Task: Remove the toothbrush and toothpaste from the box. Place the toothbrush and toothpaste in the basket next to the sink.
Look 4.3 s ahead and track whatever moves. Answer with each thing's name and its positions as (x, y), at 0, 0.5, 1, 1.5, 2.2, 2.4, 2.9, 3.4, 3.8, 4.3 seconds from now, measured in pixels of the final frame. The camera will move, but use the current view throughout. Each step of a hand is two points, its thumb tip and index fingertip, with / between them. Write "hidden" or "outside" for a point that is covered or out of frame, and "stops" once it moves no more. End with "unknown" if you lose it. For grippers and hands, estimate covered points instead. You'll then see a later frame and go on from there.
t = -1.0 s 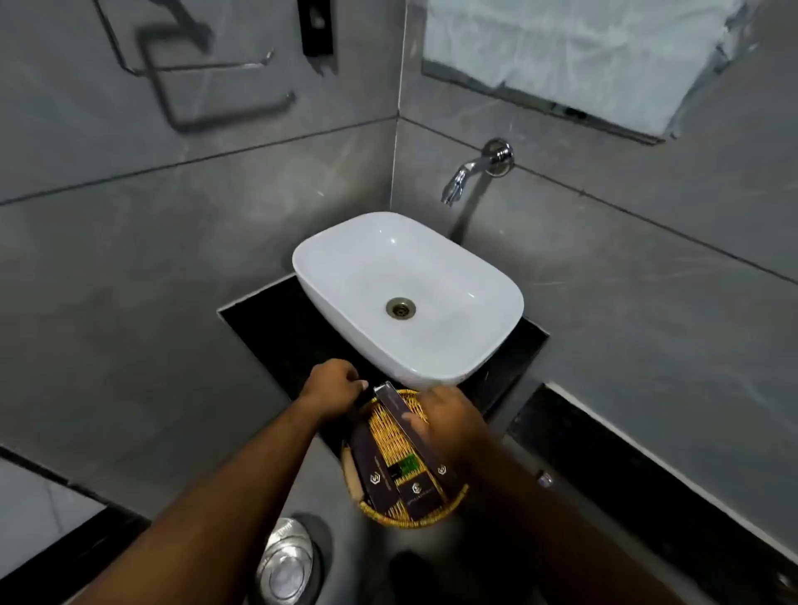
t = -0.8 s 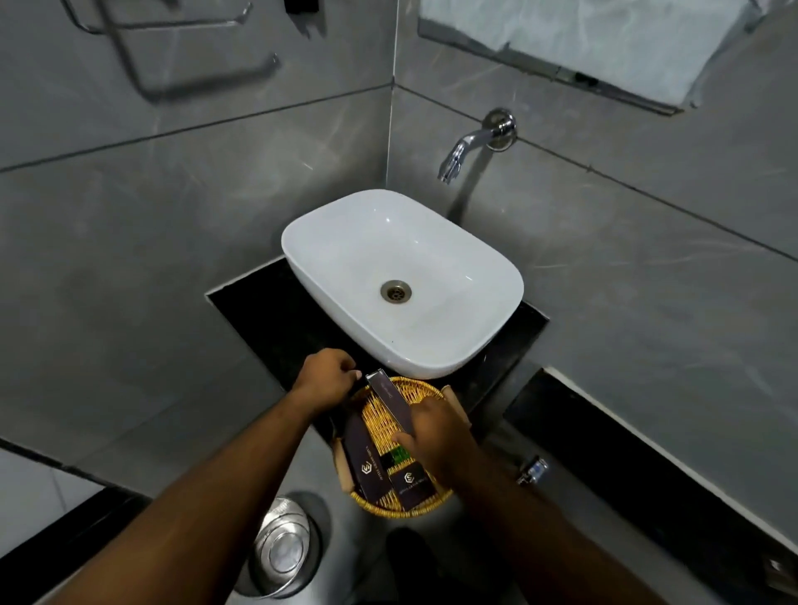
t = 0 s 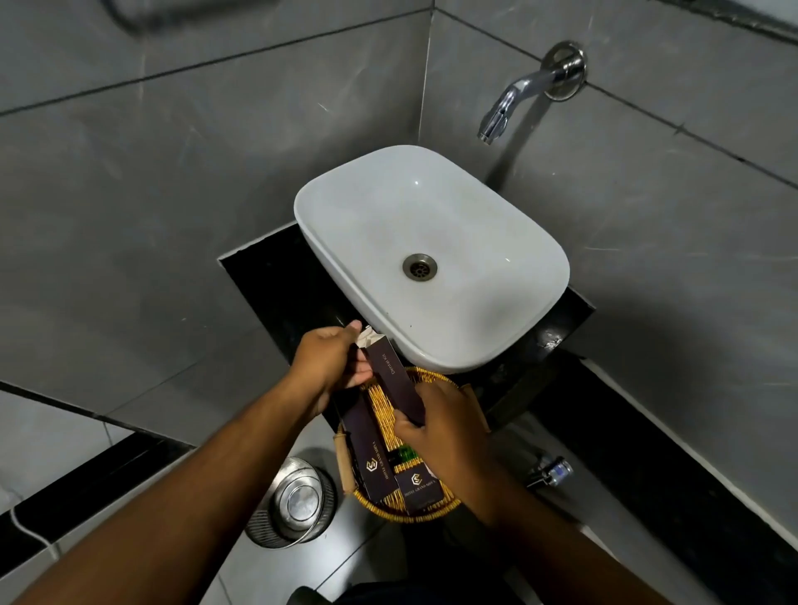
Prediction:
long brown dental kit box: (401, 389) (392, 414) (351, 407) (347, 365) (237, 359) (337, 385) (404, 409) (386, 421) (383, 415) (327, 406)
white toothbrush: hidden hidden hidden hidden (437, 430) (439, 441) (432, 455) (421, 439) (419, 427) (422, 424)
small toothpaste tube: hidden hidden hidden (416, 407) (472, 387) (452, 392) (440, 381) (479, 397) (449, 455) (446, 449)
left hand: (362, 321)/(365, 343) (393, 379)/(394, 376) (394, 369)/(395, 369) (356, 374)/(381, 355) (277, 380)/(268, 370) (367, 423)/(351, 396) (430, 453)/(423, 399) (414, 452)/(410, 415) (417, 435)/(408, 410) (363, 410)/(352, 401)
right hand: (397, 409)/(412, 404) (408, 355)/(421, 363) (423, 336)/(412, 339) (422, 387)/(395, 392) (476, 350)/(489, 385) (445, 351)/(464, 373) (446, 344)/(451, 367) (450, 347)/(477, 364) (410, 422)/(428, 434) (411, 427)/(422, 422)

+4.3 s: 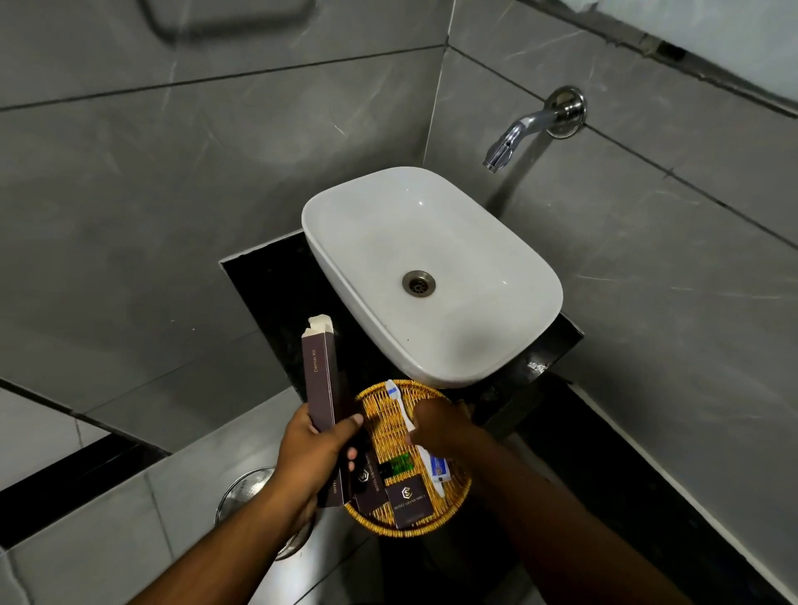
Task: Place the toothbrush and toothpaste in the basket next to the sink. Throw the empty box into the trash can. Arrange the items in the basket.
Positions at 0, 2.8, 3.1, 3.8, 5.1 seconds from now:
white toothbrush: (415, 437) (401, 429) (411, 442) (430, 460) (428, 464)
small toothpaste tube: (438, 463) (418, 438) (424, 438) (441, 457) (439, 441)
left hand: (360, 418)/(348, 408) (368, 426)/(377, 425) (393, 408)/(391, 407) (409, 415)/(416, 410) (425, 418)/(428, 423)
right hand: (404, 439)/(416, 435) (424, 463)/(420, 468) (425, 465)/(433, 461) (443, 493)/(446, 485) (437, 464)/(440, 451)

